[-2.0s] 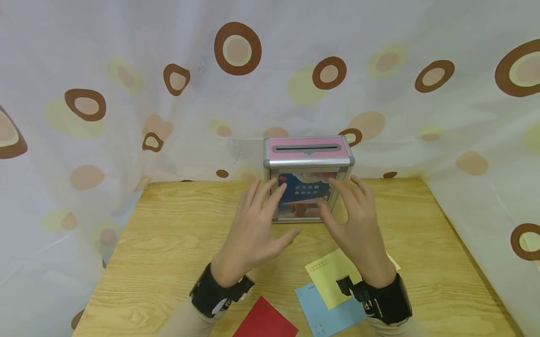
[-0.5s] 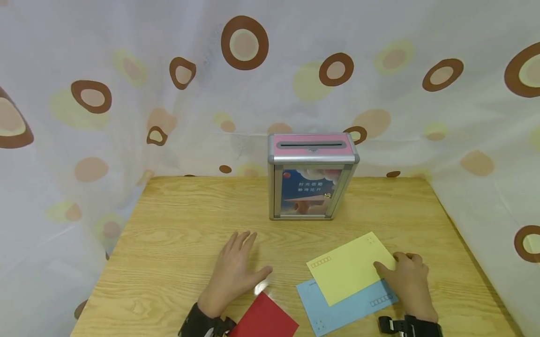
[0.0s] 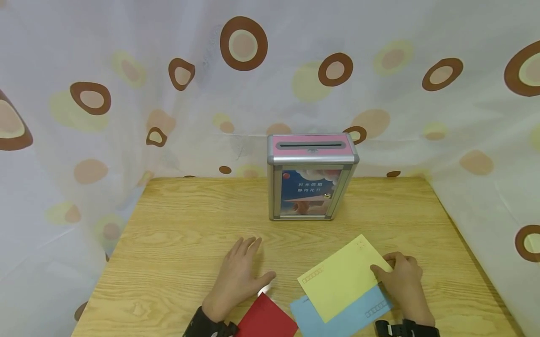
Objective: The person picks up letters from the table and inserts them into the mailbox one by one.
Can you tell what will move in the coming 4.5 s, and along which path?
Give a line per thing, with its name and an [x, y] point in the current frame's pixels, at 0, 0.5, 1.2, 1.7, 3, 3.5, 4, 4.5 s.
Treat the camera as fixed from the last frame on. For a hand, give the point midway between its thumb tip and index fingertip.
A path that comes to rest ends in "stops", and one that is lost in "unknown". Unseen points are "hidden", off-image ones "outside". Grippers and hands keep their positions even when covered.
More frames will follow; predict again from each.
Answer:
yellow envelope: [345, 278] [322, 282] [317, 281] [317, 264] [319, 207] [336, 175] [340, 146] [329, 144]
left hand: [275, 252] [292, 263] [299, 272] [295, 271] [283, 212] [282, 170] [289, 144] [292, 144]
right hand: [380, 257] [357, 247] [352, 242] [353, 233] [363, 200] [405, 174] unknown

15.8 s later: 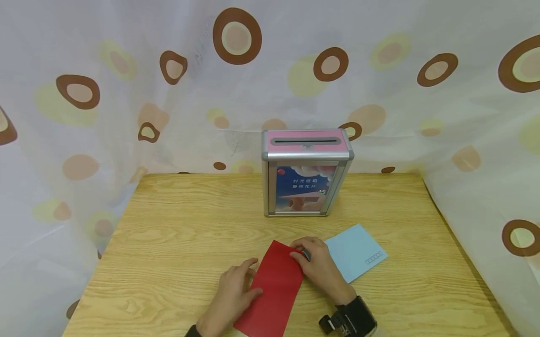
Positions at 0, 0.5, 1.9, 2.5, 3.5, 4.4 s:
red envelope: [272, 291] [265, 283] [286, 233] [304, 197] [331, 154] [320, 144]
left hand: [268, 271] [260, 261] [274, 240] [280, 201] [293, 144] [296, 143]
right hand: [295, 248] [295, 244] [319, 216] [344, 189] [380, 157] [360, 148]

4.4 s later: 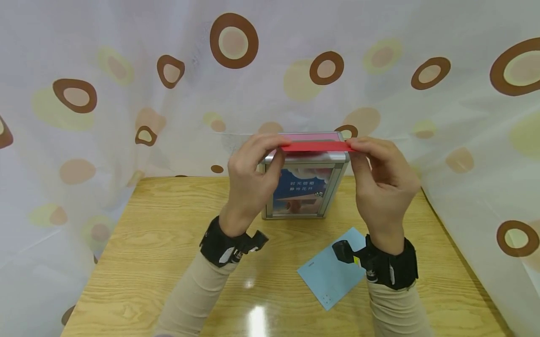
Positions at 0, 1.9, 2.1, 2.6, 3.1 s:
right hand: [355, 150] [347, 155] stops

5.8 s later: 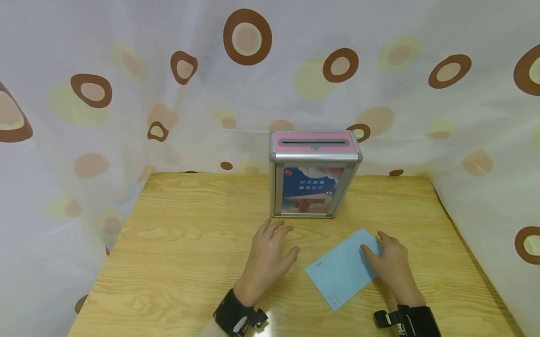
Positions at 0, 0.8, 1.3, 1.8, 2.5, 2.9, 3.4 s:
light blue envelope: [347, 268] [347, 268] [346, 268] [321, 286] [302, 277] [307, 253] [297, 244]
right hand: [372, 235] [374, 248] [371, 250] [342, 247] [322, 235] [331, 222] [327, 213]

